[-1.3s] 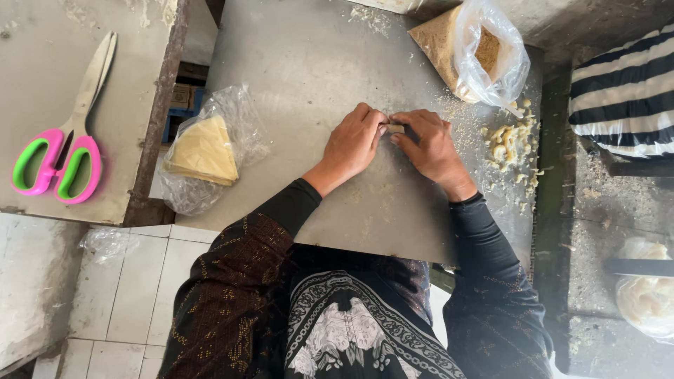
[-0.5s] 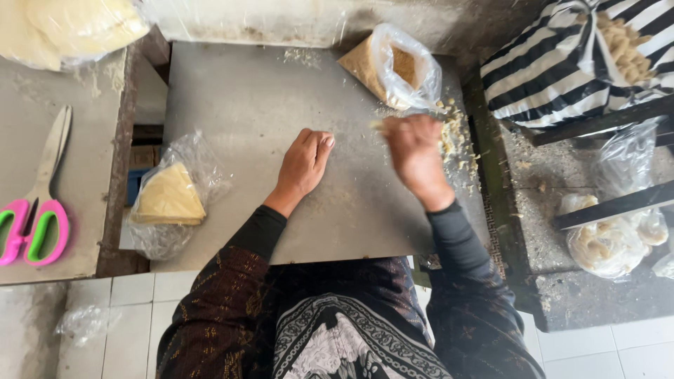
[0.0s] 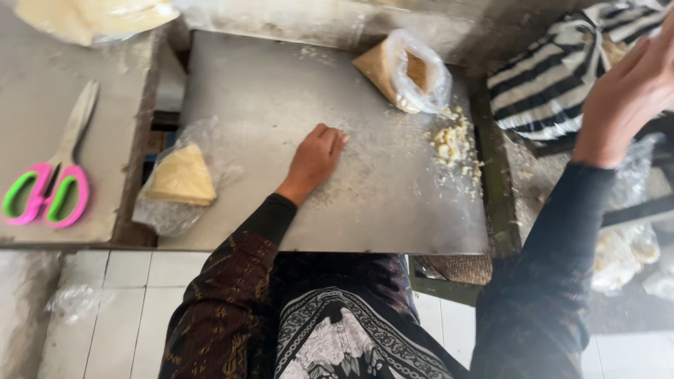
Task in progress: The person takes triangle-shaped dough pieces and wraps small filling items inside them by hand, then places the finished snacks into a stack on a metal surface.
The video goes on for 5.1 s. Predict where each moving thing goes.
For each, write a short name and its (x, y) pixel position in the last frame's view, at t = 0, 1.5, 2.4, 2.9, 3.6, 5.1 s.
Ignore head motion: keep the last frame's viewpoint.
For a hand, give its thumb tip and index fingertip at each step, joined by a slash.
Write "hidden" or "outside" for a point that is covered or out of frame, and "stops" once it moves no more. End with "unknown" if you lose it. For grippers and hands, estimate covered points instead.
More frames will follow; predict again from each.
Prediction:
small clear plastic bag of triangular wrappers: (182, 177) (231, 192) (317, 102) (309, 92) (325, 118) (338, 135)
left hand: (346, 136)/(340, 138) (241, 182)/(216, 166) (301, 95)/(297, 83) (284, 84)/(281, 76) (291, 86)/(300, 98) (321, 126)/(324, 114)
right hand: (643, 54)/(655, 28) (368, 143)/(365, 137) (394, 92)/(407, 65) (396, 100)/(395, 100) (371, 128)/(375, 96) (336, 138)/(341, 110)

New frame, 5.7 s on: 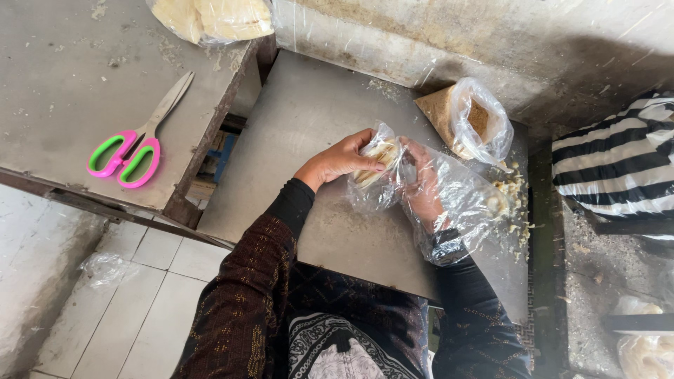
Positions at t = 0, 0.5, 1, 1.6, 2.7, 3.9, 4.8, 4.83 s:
small clear plastic bag of triangular wrappers: (392, 173) (392, 173) (391, 173) (390, 172) (354, 121) (340, 163) (246, 200) (246, 200)
stack of triangular dough wrappers: hidden hidden hidden hidden (471, 146) (406, 200) (391, 171) (391, 171)
left hand: (382, 169)/(388, 143) (383, 161)/(388, 144) (384, 162)/(389, 146) (380, 147)/(384, 142) (328, 106)/(330, 99) (343, 137)/(346, 119) (254, 181)/(257, 150) (265, 184)/(271, 155)
right hand: (395, 167)/(403, 143) (401, 169)/(417, 140) (394, 168)/(400, 149) (388, 171)/(397, 157) (493, 145)/(502, 138) (408, 180)/(393, 160) (408, 157)/(408, 144) (407, 158)/(409, 144)

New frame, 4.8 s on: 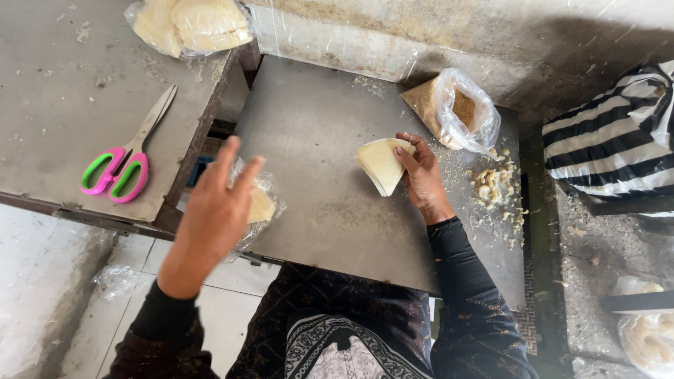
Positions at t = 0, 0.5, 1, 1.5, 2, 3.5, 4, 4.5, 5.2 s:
stack of triangular dough wrappers: (382, 164) (379, 167) (382, 168) (386, 169) (377, 150) (355, 111) (354, 120) (360, 129) (353, 126)
left hand: (255, 189)/(259, 160) (508, 280)/(515, 246) (434, 184)/(436, 170) (374, 167)/(382, 152) (360, 124)/(374, 136) (341, 113)/(347, 112) (343, 116)/(351, 114) (360, 127)/(356, 112) (326, 107)/(362, 129)
right hand: (397, 150)/(398, 136) (392, 153)/(392, 143) (400, 152)/(405, 135) (393, 156)/(400, 138) (384, 139)/(390, 123) (360, 129)/(361, 119) (366, 129)/(374, 111) (379, 127)/(379, 119) (368, 136)/(366, 120)

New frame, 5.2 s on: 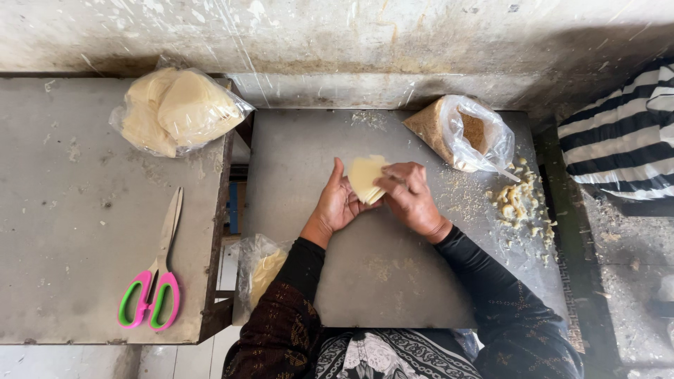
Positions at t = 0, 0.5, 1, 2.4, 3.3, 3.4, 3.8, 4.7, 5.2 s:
stack of triangular dough wrappers: (366, 178) (358, 159) (353, 154) (328, 156) (290, 152) (290, 152) (297, 150) (300, 147) (305, 144)
single thin triangular dough wrapper: hidden hidden hidden (368, 151) (325, 137) stops
left hand: (333, 160)/(374, 173) (340, 160)/(352, 153) (335, 160)/(347, 153) (318, 157)/(316, 155) (282, 158)/(279, 155) (281, 157)/(279, 154) (284, 157)/(287, 153) (288, 157)/(294, 154) (297, 155)/(300, 152)
right hand: (384, 188)/(381, 179) (391, 176)/(386, 161) (357, 181)/(358, 171) (387, 146)/(383, 140) (330, 156)/(321, 148) (329, 158)/(320, 149) (318, 166)/(319, 148) (314, 166)/(312, 156) (312, 169)/(314, 154)

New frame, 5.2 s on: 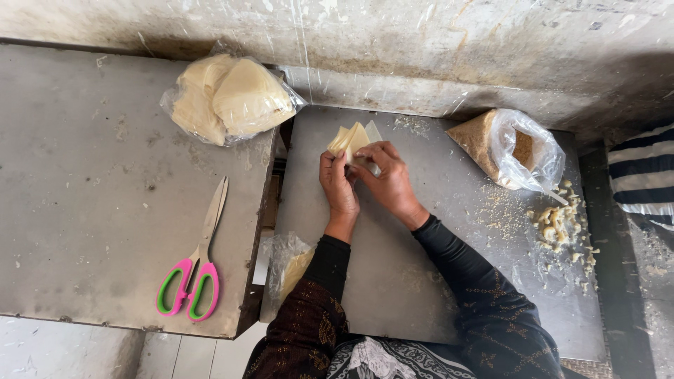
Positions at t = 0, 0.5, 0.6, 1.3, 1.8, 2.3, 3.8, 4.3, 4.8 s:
stack of triangular dough wrappers: (350, 141) (352, 138) (353, 138) (358, 141) (354, 142) (360, 144) (356, 147) (352, 148) (334, 152)
single thin triangular dough wrapper: hidden hidden hidden hidden hidden hidden hidden (390, 144) (420, 134)
left hand: (339, 152)/(341, 149) (351, 153)/(345, 146) (355, 153)/(347, 147) (359, 153)/(353, 144) (354, 154)/(348, 148) (363, 156)/(355, 150) (358, 156)/(347, 152) (348, 153)/(338, 149) (326, 152)/(321, 151)
right hand: (355, 167)/(359, 152) (363, 159)/(366, 154) (366, 158)/(368, 154) (378, 150)/(379, 149) (372, 153)/(368, 146) (379, 150)/(375, 149) (379, 151)/(381, 140) (406, 134)/(412, 125) (430, 124)/(437, 115)

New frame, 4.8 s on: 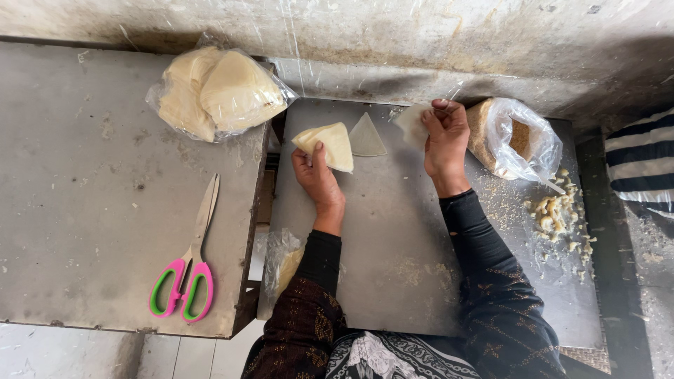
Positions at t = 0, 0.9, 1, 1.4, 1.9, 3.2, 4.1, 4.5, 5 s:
stack of triangular dough wrappers: (326, 144) (319, 143) (321, 143) (337, 140) (336, 145) (344, 140) (352, 146) (344, 137) (317, 141)
single thin triangular dough wrapper: (414, 124) (362, 132) (362, 132) (364, 124) (364, 124) (364, 124) hidden hidden hidden
single thin triangular dough wrapper: hidden hidden hidden hidden hidden hidden (369, 133) (385, 125) (360, 142)
left hand: (318, 145)/(313, 143) (307, 144)/(305, 144) (309, 145)/(306, 143) (327, 146)/(327, 143) (324, 145)/(329, 144) (348, 146)/(348, 143) (350, 146)/(348, 144) (322, 143)/(324, 141) (300, 144)/(302, 141)
right hand: (425, 114)/(431, 104) (357, 162)/(351, 146) (355, 158)/(353, 145) (356, 155)/(361, 139) (350, 161)/(350, 146) (359, 154)/(362, 142) (374, 142)/(377, 134) (405, 121)/(412, 114) (370, 151)/(367, 144)

